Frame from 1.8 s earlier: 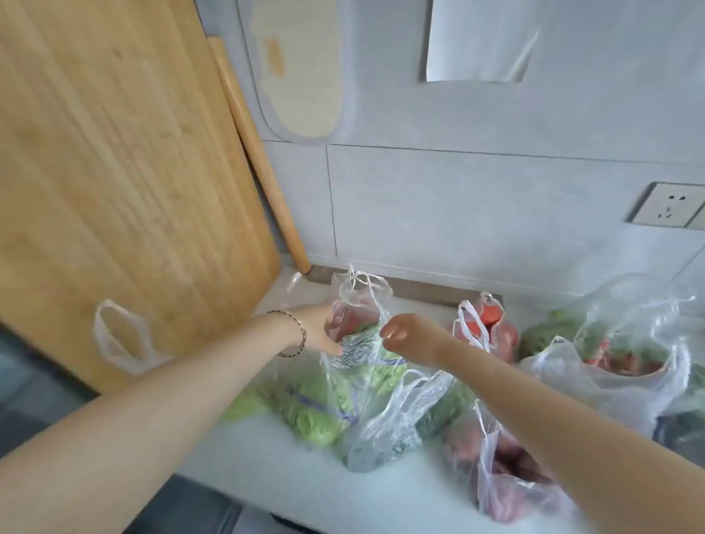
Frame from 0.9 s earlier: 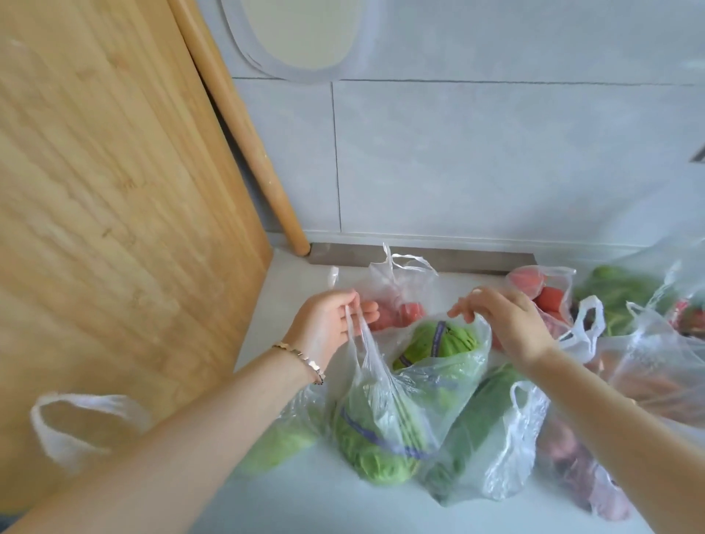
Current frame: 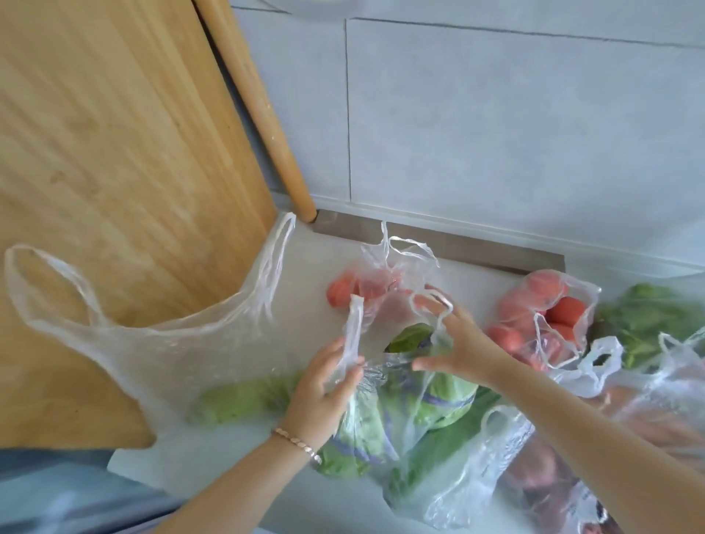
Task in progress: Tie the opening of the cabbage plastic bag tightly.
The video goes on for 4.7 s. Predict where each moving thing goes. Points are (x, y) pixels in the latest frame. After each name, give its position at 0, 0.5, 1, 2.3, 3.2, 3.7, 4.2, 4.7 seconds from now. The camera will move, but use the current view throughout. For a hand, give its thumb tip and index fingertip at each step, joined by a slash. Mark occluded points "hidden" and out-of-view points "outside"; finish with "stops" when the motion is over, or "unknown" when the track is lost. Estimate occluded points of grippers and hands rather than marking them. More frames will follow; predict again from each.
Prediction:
clear plastic bag of two cabbages: (391, 405) (390, 405) (396, 410) (383, 411) (385, 410) (387, 419) (389, 411) (392, 413)
left hand: (366, 364)/(362, 346) (336, 327)/(341, 347) (382, 332)/(375, 331) (368, 346)/(345, 365) (373, 354)/(358, 363) (402, 357)/(401, 361) (393, 347)/(398, 345) (377, 343)/(380, 347)
right hand: (406, 363)/(400, 315) (397, 307)/(413, 331) (397, 345)/(385, 356) (386, 371)/(389, 387) (407, 417)/(407, 428) (415, 337)/(402, 358) (393, 357)/(378, 356) (392, 364)/(391, 393)

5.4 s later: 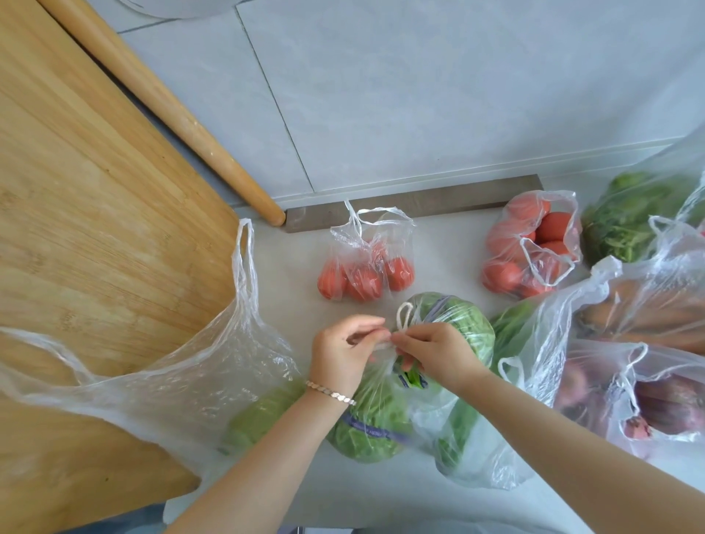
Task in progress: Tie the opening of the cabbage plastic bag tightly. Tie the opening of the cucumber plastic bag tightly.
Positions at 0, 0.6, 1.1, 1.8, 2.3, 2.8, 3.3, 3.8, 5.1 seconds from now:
clear plastic bag with pale green cucumber: (262, 410) (262, 410) (262, 410) (262, 410) (262, 410) (262, 410) (262, 410) (262, 410) (174, 451)
left hand: (385, 334)/(387, 321) (396, 335)/(401, 354) (400, 334)/(395, 338) (398, 341)/(394, 350) (395, 338)/(393, 343) (404, 343)/(401, 346) (390, 339)/(388, 348) (371, 338)/(373, 342) (209, 308)/(183, 312)
right hand: (392, 332)/(398, 358) (393, 330)/(405, 351) (389, 340)/(399, 319) (400, 349)/(398, 352) (402, 342)/(411, 339) (410, 362)/(395, 363) (415, 355)/(422, 364) (409, 355)/(411, 357) (192, 387)/(206, 394)

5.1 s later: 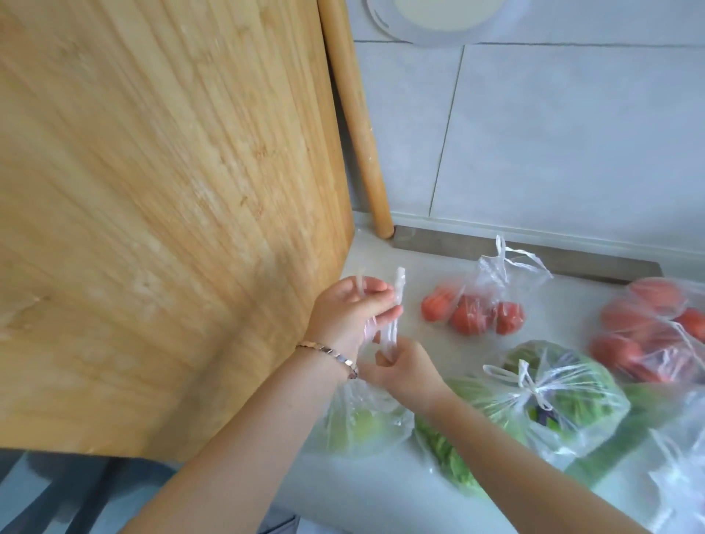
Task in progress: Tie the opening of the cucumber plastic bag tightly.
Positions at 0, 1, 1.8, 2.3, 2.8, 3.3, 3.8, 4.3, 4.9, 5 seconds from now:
clear plastic bag with pale green cucumber: (361, 421) (371, 419) (387, 436) (393, 425) (383, 435) (375, 420) stops
left hand: (395, 296)/(386, 293) (346, 322)/(344, 344) (389, 367)/(388, 382) (396, 371)/(395, 384) (384, 362)/(390, 378) (337, 354)/(353, 359) (377, 357)/(374, 373) (377, 371)/(376, 386) (340, 360)/(354, 373) (333, 354)/(346, 374)
right hand: (346, 364)/(371, 376) (429, 322)/(427, 351) (379, 399)/(378, 381) (388, 379)/(389, 369) (389, 412)/(394, 401) (427, 358)/(415, 396) (435, 352)/(451, 385) (379, 383)/(372, 377) (391, 370)/(395, 399) (395, 379)/(403, 403)

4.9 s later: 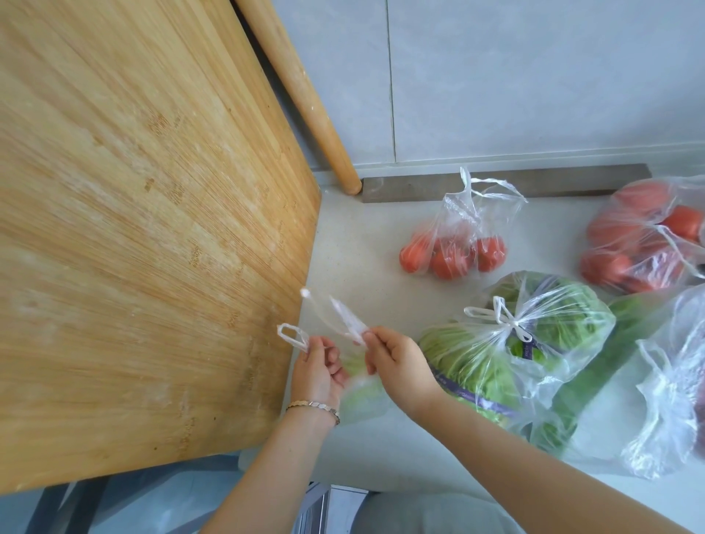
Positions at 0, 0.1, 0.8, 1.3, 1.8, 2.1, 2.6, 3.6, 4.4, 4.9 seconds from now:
clear plastic bag with pale green cucumber: (359, 385) (361, 387) (366, 409) (361, 404) (362, 406) (365, 407) (364, 405) (372, 402) (368, 408) (366, 402)
left hand: (316, 332)/(330, 342) (306, 328)/(321, 345) (380, 348)/(379, 343) (367, 360)/(356, 369) (378, 369)/(371, 363) (371, 367)/(368, 388) (372, 361)/(374, 371) (361, 365)/(364, 370) (364, 368)/(367, 381) (356, 368)/(366, 356)
right hand: (366, 333)/(371, 361) (374, 339)/(382, 363) (368, 368)/(372, 389) (371, 355)/(366, 378) (371, 353)/(362, 362) (373, 353)/(376, 373) (373, 369)/(357, 359) (371, 376)/(372, 370) (382, 381)/(376, 380) (379, 378)/(378, 386)

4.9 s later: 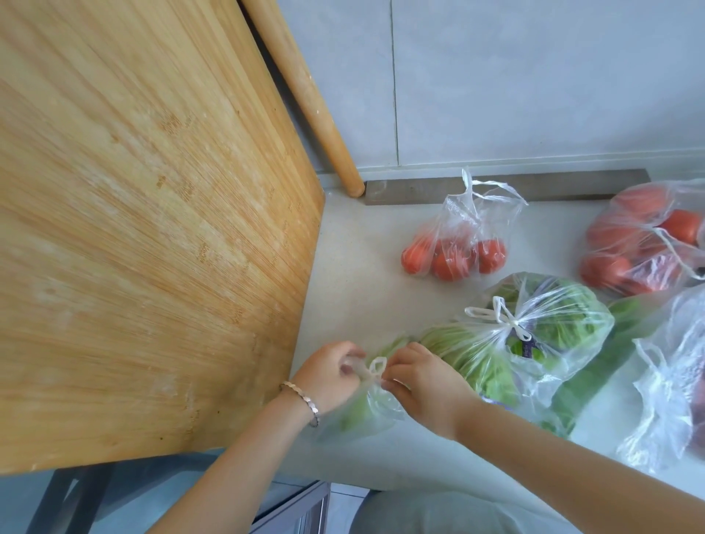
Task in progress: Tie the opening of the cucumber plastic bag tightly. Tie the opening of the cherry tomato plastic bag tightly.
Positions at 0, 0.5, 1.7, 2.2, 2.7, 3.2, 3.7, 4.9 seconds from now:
clear plastic bag with pale green cucumber: (367, 401) (345, 386) (360, 362) stops
small clear bag of cherry tomatoes: (456, 248) (456, 248) (455, 231) (419, 288) (421, 282) (421, 296) (420, 305) (421, 309)
left hand: (357, 365)/(368, 353) (336, 347)/(330, 347) (402, 200)/(408, 206) (352, 234)/(363, 248) (389, 230)/(360, 196) (402, 254)/(416, 253) (421, 271)/(415, 275) (413, 266)/(402, 270)
right hand: (380, 375)/(379, 383) (451, 303)/(439, 300) (493, 176)/(496, 200) (450, 222)/(457, 241) (456, 229)/(446, 200) (428, 256)/(416, 249) (423, 272)/(408, 282) (424, 278)/(423, 296)

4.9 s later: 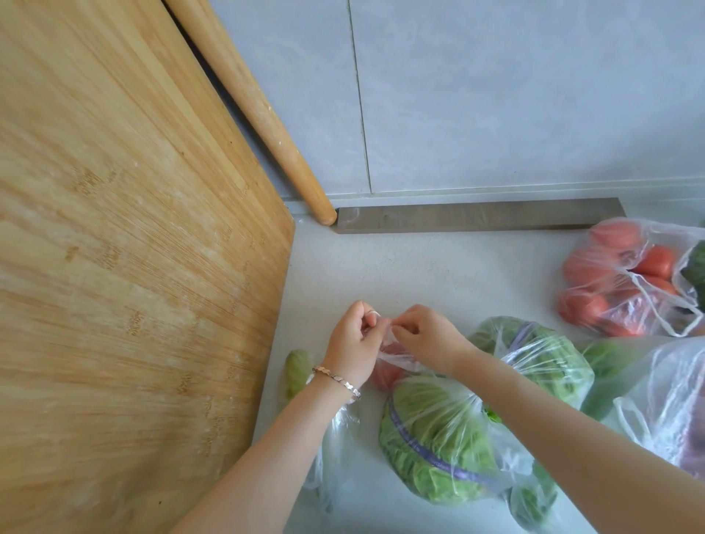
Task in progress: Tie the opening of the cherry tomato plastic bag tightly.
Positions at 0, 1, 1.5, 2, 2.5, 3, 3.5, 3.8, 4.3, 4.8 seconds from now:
small clear bag of cherry tomatoes: (392, 364) (386, 351) (392, 350) (387, 352) (385, 353) (395, 349) (384, 354) stops
left hand: (383, 317)/(370, 326) (332, 321)/(328, 318) (395, 357)/(381, 304) (394, 343)/(374, 306) (339, 313)/(338, 300) (387, 319)/(389, 302) (361, 298)/(360, 277) (370, 307)/(390, 280) (378, 328)/(369, 309) (383, 330)/(377, 349)
right hand: (395, 328)/(395, 350) (439, 317)/(446, 317) (389, 315)/(410, 273) (385, 341)/(378, 305) (427, 304)/(414, 301) (387, 288)/(382, 283) (381, 322)/(382, 336) (367, 345)/(380, 360) (382, 320)/(381, 336) (392, 319)/(383, 325)

